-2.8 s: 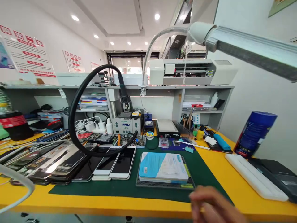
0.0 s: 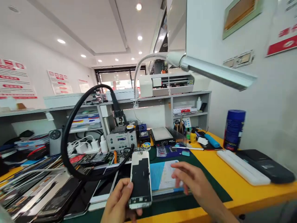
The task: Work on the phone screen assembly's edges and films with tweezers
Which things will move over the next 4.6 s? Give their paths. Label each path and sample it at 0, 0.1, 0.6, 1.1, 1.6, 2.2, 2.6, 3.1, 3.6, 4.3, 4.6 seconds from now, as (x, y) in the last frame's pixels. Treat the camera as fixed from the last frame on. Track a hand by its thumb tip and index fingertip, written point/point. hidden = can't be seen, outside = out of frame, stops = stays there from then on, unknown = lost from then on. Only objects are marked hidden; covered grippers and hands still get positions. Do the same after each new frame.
phone screen assembly: (141, 179) (151, 167) (156, 151) (157, 149) (153, 145) (153, 145) (152, 144) (138, 136) (148, 145) (153, 149) (151, 149)
metal tweezers: hidden hidden hidden (178, 122) (178, 122) (178, 122) (178, 122) (178, 122) (178, 122) (181, 117) (182, 112)
left hand: (141, 177)/(141, 181) (148, 169)/(147, 174) (156, 146)/(158, 144) (162, 161)/(163, 161) (160, 156)/(159, 160) (159, 158)/(159, 161) (155, 155)/(156, 158) (143, 147)/(141, 147) (151, 155)/(152, 151) (152, 157)/(152, 149) (151, 157)/(152, 149)
right hand: (175, 167)/(170, 167) (167, 156)/(163, 158) (159, 142)/(159, 145) (161, 141)/(161, 144) (158, 157)/(157, 156) (155, 157)/(156, 157) (156, 156)/(155, 154) (178, 133)/(178, 133) (182, 132)/(183, 133) (178, 117)/(180, 116) (176, 114)/(178, 113)

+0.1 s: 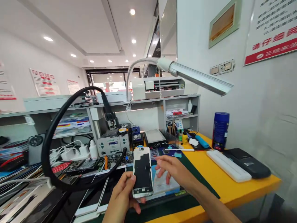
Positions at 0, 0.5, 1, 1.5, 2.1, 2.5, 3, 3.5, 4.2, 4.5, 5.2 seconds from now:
phone screen assembly: (142, 172) (149, 154) (149, 153) (146, 148) (146, 148) (145, 147) (130, 140) (141, 149) (145, 152) (143, 153) (136, 145)
metal tweezers: hidden hidden (170, 124) (170, 124) (170, 124) (170, 124) (170, 124) (170, 124) (173, 119) (173, 114) (164, 139)
left hand: (139, 174)/(139, 179) (148, 150)/(150, 147) (154, 164)/(155, 164) (152, 160)/(151, 164) (151, 162)/(151, 165) (148, 159)/(148, 161) (135, 151)/(133, 151) (144, 159)/(144, 155) (144, 161)/(144, 152) (144, 161)/(145, 153) (139, 152)/(136, 143)
right hand: (158, 159)/(155, 161) (152, 145)/(152, 148) (153, 144)/(153, 147) (151, 161)/(149, 159) (147, 161)/(149, 161) (148, 159)/(147, 158) (170, 135)/(170, 136) (174, 134)/(175, 135) (171, 120)/(173, 118) (168, 116)/(170, 116) (164, 144)/(168, 149)

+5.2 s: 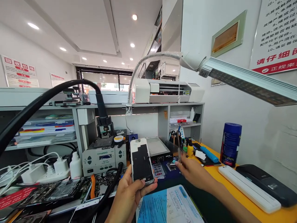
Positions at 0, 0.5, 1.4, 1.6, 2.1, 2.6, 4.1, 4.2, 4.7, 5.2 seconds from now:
phone screen assembly: (142, 162) (142, 164) (140, 170) (141, 170) (141, 170) (141, 170) (142, 169) (142, 169) (142, 168) (141, 171)
metal tweezers: (180, 155) (168, 172) (167, 193) (167, 193) (169, 196) (170, 195) (171, 193) (173, 193) (170, 186) (155, 202)
left hand: (148, 176)/(139, 159) (144, 181)/(143, 159) (135, 167)/(147, 168) (135, 168)/(147, 168) (135, 167)/(148, 169) (135, 168)/(148, 170) (136, 168)/(149, 168) (136, 168)/(149, 168) (135, 168)/(149, 166) (133, 170)/(150, 170)
right hand: (176, 160)/(181, 167) (163, 170)/(163, 180) (159, 196)/(157, 202) (159, 195)/(158, 204) (158, 196)/(157, 209) (158, 193)/(158, 207) (162, 195)/(160, 206) (162, 194)/(161, 203) (163, 190)/(156, 195) (150, 207)/(146, 206)

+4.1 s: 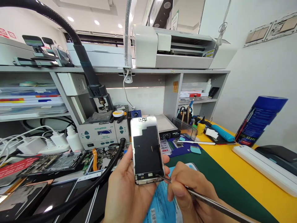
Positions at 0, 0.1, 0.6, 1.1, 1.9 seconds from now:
phone screen assembly: (147, 149) (147, 149) (146, 148) (146, 152) (145, 156)
metal tweezers: (200, 196) (204, 196) (205, 190) (174, 208) hidden
left hand: (139, 148)/(157, 149) (139, 148)/(156, 149) (138, 148)/(156, 146) (135, 149)/(158, 151) (132, 146)/(160, 155)
right hand: (178, 188)/(174, 198) (178, 185)/(174, 194) (181, 183)/(169, 186) (161, 205)/(154, 200) unknown

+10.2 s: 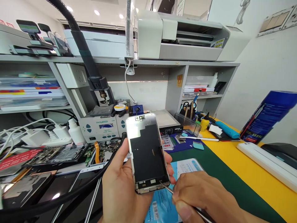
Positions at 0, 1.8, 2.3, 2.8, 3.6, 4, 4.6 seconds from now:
phone screen assembly: (147, 152) (151, 154) (150, 154) (146, 155) (146, 158) (146, 158) (143, 158)
metal tweezers: hidden hidden hidden (175, 202) (172, 211) (171, 212) hidden
left hand: (135, 143)/(163, 146) (139, 144)/(166, 150) (139, 148)/(162, 151) (135, 144)/(159, 149) (133, 143)/(159, 144) (134, 141)/(160, 142) (135, 144)/(156, 143)

